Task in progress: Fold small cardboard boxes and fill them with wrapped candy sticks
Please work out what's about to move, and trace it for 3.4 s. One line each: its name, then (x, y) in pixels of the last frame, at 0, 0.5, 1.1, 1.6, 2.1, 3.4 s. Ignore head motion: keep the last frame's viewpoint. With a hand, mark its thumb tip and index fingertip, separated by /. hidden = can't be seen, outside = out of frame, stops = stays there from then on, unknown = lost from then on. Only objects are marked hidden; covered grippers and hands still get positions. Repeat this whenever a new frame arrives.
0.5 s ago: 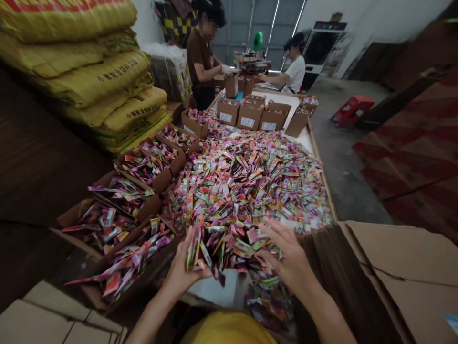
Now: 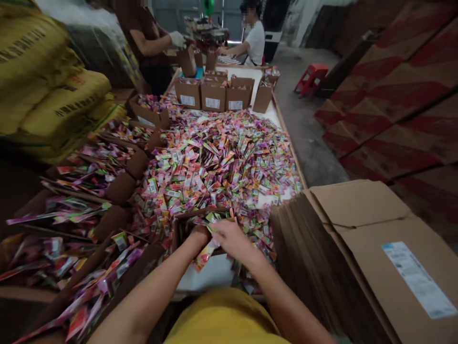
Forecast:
small brown cardboard box: (204, 232) (222, 239) (207, 244) (194, 247) (184, 250) (211, 236)
small handful of wrapped candy sticks: hidden hidden (252, 226) (195, 231) hidden hidden
right hand: (215, 235)/(212, 232) (242, 252)/(244, 225) (252, 239)/(251, 232) (209, 241)/(206, 234) (209, 252)/(187, 234) (251, 215)/(255, 215)

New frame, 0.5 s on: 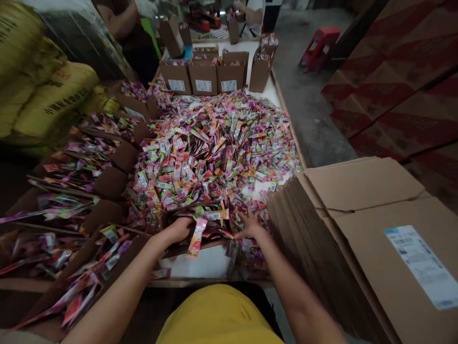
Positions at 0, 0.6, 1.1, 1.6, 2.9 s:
small brown cardboard box: (198, 229) (182, 234) (168, 238) (152, 243) (193, 225)
small handful of wrapped candy sticks: hidden (247, 213) (181, 221) hidden hidden
right hand: (236, 239)/(238, 212) (246, 226)/(246, 219) (195, 230)/(193, 223) (197, 241)/(175, 224) (244, 202)/(249, 202)

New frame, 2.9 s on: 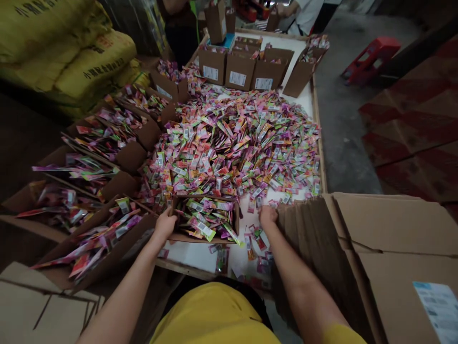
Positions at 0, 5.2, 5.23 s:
small brown cardboard box: (205, 220) (136, 265) (136, 265)
left hand: (174, 217)/(178, 212) (207, 243)/(196, 223) (206, 245)/(195, 223)
right hand: (253, 207)/(258, 208) (295, 322)/(284, 300) (295, 319)/(285, 296)

